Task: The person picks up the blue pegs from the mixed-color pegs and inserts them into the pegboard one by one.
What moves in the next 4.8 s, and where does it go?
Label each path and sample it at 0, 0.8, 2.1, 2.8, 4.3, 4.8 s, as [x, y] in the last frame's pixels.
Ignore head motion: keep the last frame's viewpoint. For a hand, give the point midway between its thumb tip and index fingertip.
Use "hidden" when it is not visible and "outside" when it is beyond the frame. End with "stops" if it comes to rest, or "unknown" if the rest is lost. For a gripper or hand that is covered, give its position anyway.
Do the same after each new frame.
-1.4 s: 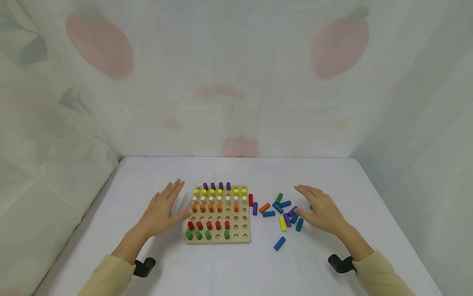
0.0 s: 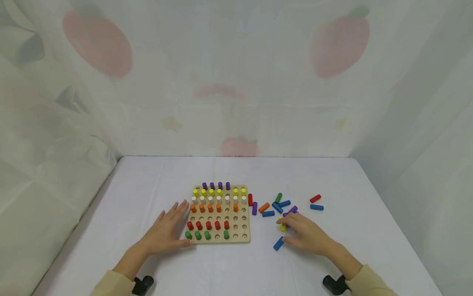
blue wooden peg: [279, 244] [279, 244] [276, 235] [271, 220] [249, 207] [240, 205]
right hand: [275, 234] [271, 247] [270, 239] [265, 224] [241, 208] [232, 207]

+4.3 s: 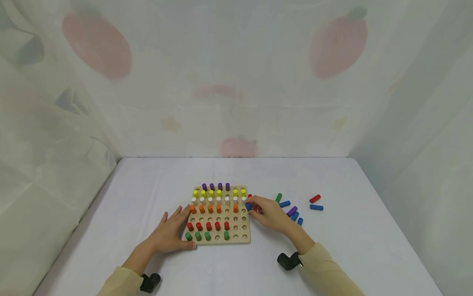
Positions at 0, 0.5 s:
blue wooden peg: [249, 207] [240, 206]

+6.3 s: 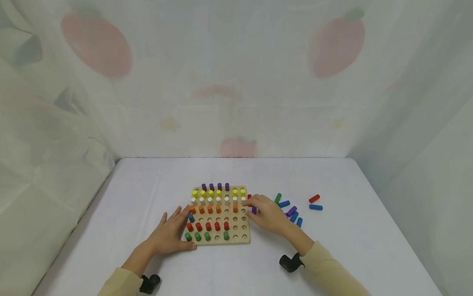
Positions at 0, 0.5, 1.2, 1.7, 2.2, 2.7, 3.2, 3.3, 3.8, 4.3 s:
blue wooden peg: [268, 214] [268, 214] [268, 214] [267, 214] [267, 214] [267, 209] [261, 204] [259, 203] [250, 200] [240, 198]
right hand: [239, 211] [252, 212] [259, 215] [260, 217] [260, 216] [259, 212] [254, 206] [252, 205] [242, 201] [232, 199]

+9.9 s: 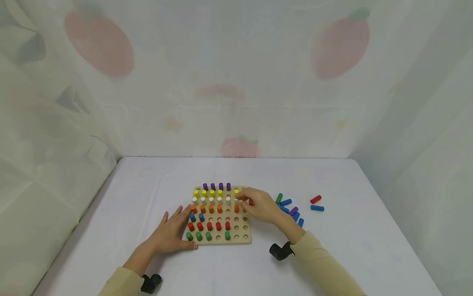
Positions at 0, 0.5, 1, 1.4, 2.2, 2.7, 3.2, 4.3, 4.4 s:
blue wooden peg: [284, 209] hidden hidden hidden [282, 207] [282, 207] [277, 204] [256, 199] [254, 198]
right hand: [233, 202] [249, 199] [264, 201] [271, 206] [274, 209] [274, 209] [271, 206] [250, 200] [247, 200]

